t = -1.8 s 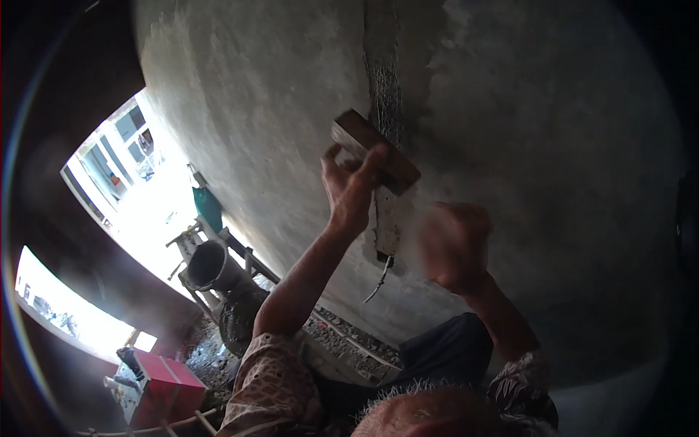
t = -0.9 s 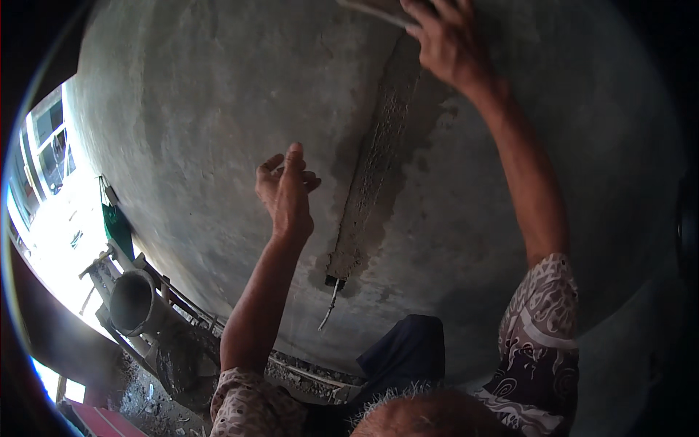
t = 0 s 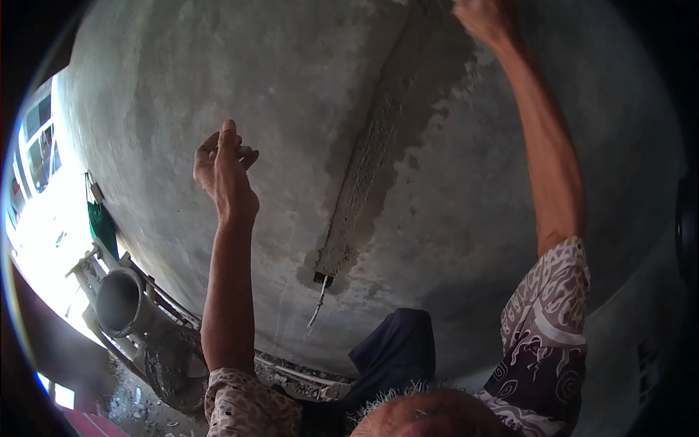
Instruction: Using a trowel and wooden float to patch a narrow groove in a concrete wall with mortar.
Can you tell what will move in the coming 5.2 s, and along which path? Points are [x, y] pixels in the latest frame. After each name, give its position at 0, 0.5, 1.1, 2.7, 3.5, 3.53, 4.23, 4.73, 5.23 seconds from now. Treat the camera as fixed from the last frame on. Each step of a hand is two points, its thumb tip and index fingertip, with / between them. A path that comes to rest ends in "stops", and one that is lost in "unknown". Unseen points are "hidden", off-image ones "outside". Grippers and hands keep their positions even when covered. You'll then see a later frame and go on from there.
wooden block float: hidden hidden hidden [223, 312] [200, 408] [201, 409] [191, 398] [195, 402] [196, 401]
wide-bladed metal trowel: hidden hidden hidden [195, 368] [197, 368] [197, 368] [195, 365] [203, 407] [193, 367]
left hand: [226, 120]/[224, 131] [248, 121]/[245, 129] [243, 125]/[239, 133] [178, 315]/[181, 306] [197, 419]/[204, 413] [197, 421]/[203, 413] [184, 416]/[192, 405] [202, 415]/[207, 416] [210, 417]/[203, 419]
right hand: outside outside [466, 14]/outside [228, 292]/[215, 293] [216, 375]/[219, 360] [216, 375]/[217, 362] [219, 372]/[216, 361] [231, 394]/[223, 386] [223, 368]/[220, 362]

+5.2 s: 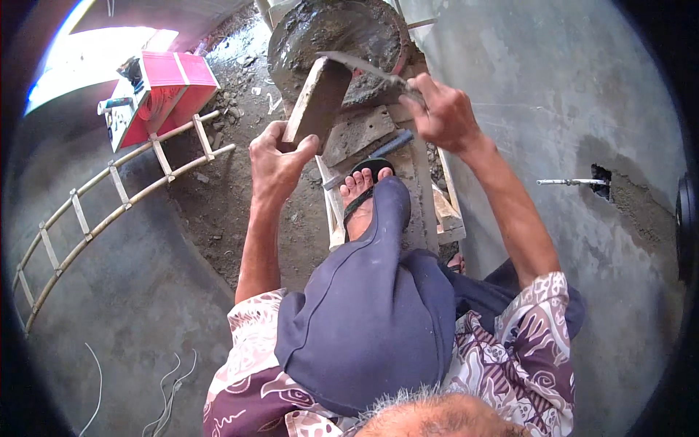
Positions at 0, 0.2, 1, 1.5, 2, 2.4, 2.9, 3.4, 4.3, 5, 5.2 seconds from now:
wooden block float: [317, 103] [314, 100] [317, 102] [320, 111] [310, 101] [322, 87] [340, 154] [342, 140] stops
wide-bladed metal trowel: [366, 68] [302, 132] [361, 51] [354, 92] [331, 74] [326, 113] [395, 111] [451, 95] [298, 103] [299, 127] [302, 130]
left hand: [314, 134]/[303, 127] [306, 136]/[297, 121] [306, 128]/[288, 127] [325, 117]/[305, 111] [316, 103]/[298, 105] [320, 123]/[296, 115] [321, 173]/[317, 160] [321, 151]/[303, 145] [308, 132]/[327, 135] [294, 154]/[315, 157] [292, 157]/[314, 161]
right hand: [402, 100]/[407, 91] [367, 141]/[375, 133] [387, 81]/[399, 75] [400, 118]/[397, 136] [374, 109]/[376, 95] [385, 122]/[391, 110] [410, 139]/[430, 128] [448, 118]/[446, 129] [405, 93]/[403, 83] [391, 155]/[385, 149] [415, 142]/[410, 136]

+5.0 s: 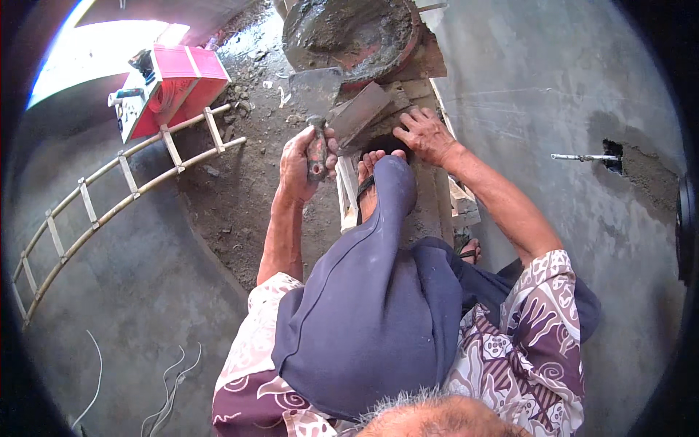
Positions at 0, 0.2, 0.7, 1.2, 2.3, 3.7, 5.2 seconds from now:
wide-bladed metal trowel: [316, 98] [319, 100] [352, 71] [345, 53] [331, 65] [325, 60] [333, 75]
narrow chisel with blue handle: [395, 126] [403, 126] [374, 45] [345, 62] [348, 48] [379, 23] [346, 48]
left hand: [309, 126]/[330, 130] [307, 129]/[329, 134] [328, 90]/[351, 102] [325, 71]/[342, 86] [314, 87]/[333, 99] [315, 95]/[304, 95] [318, 102]/[320, 117]
right hand: [407, 134]/[401, 128] [431, 120]/[427, 115] [410, 67]/[412, 62] [386, 69]/[395, 67] [384, 80]/[384, 81] [411, 47]/[416, 50] [379, 79]/[381, 80]

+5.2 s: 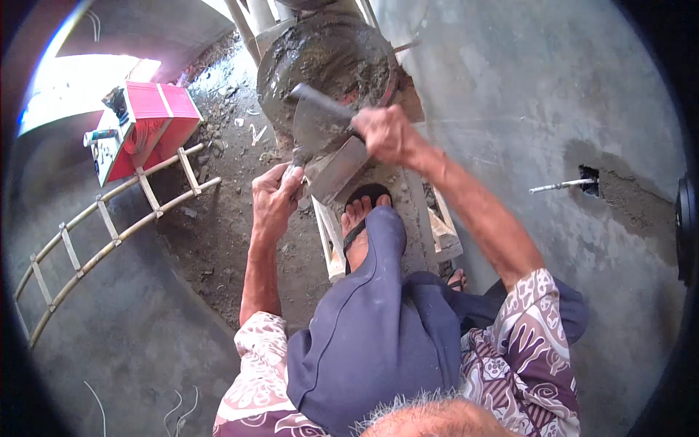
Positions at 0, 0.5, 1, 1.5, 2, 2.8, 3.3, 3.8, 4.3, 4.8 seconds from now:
wide-bladed metal trowel: [316, 131] [320, 126] [268, 126] [292, 102] [451, 74] [550, 50] hidden hidden hidden hidden
narrow chisel with blue handle: [331, 107] [359, 90] [407, 174] hidden hidden hidden [415, 240] stops
dark plastic bucket: hidden outside outside outside outside outside [439, 69] [451, 87] [451, 83] [459, 91]
left hand: [303, 162]/[305, 176] [289, 163]/[294, 173] [258, 168]/[268, 156] [277, 162]/[281, 142] [291, 61]/[293, 69] [313, 1]/outside [421, 86]/[411, 49] [433, 93]/[423, 60] [427, 96]/[412, 61] [434, 97]/[420, 64]
right hand: [362, 130]/[363, 131] [374, 124]/[377, 127] [415, 195]/[418, 195] [388, 196]/[397, 191] [411, 108]/[400, 126] [575, 103]/[585, 91] [457, 26]/[461, 26] [497, 51]/[501, 49] [479, 42]/[480, 39] [480, 48]/[481, 42]

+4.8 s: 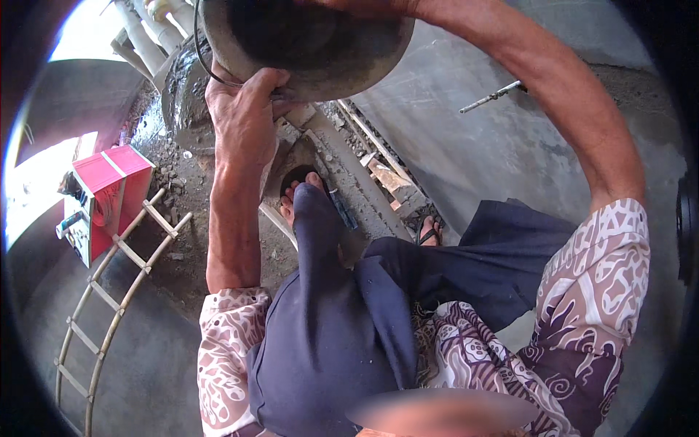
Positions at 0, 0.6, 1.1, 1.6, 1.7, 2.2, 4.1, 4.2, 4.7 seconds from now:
wooden block float: [259, 169] [259, 169] [259, 169] [259, 169] [259, 169] [259, 169] [259, 169] [259, 169] [279, 176]
wide-bladed metal trowel: hidden hidden hidden [287, 54] [287, 43] outside hidden hidden [308, 12]
dark plastic bucket: [306, 44] [290, 47] [294, 39] [276, 12] [272, 9] [218, 11] hidden hidden hidden
left hand: [278, 65]/[258, 42] [282, 71]/[261, 47] [293, 72]/[266, 43] [281, 79]/[237, 37] [276, 86]/[224, 40] [217, 59]/[207, 47] [207, 128]/[188, 126] [266, 188]/[232, 169] [256, 180]/[234, 159]
right hand: outside [346, 9]/[347, 1] [310, 49]/[316, 36] [286, 32]/[287, 41] [284, 24]/[280, 31] [320, 0]/[313, 18] outside outside outside

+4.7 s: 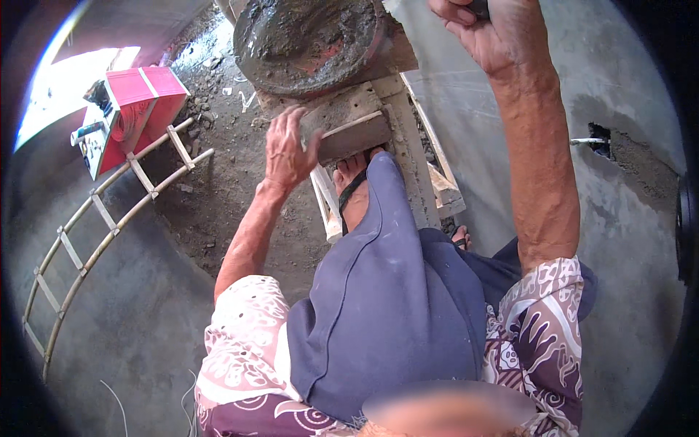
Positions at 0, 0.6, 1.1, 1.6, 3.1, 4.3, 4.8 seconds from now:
wide-bladed metal trowel: [478, 9] [474, 12] [479, 11] [480, 21] [611, 181] [649, 261] hidden
flat gray board piece: [341, 109] [337, 110] [337, 111] [329, 112] [621, 132] hidden hidden
left hand: [322, 134]/[307, 104] [307, 141]/[301, 132] [314, 147]/[302, 133] [301, 129]/[290, 117] [628, 142]/[618, 137] unknown
right hand: outside outside outside outside/[466, 1] [592, 233]/[609, 240] [615, 281]/[627, 294] [669, 260]/[673, 271]

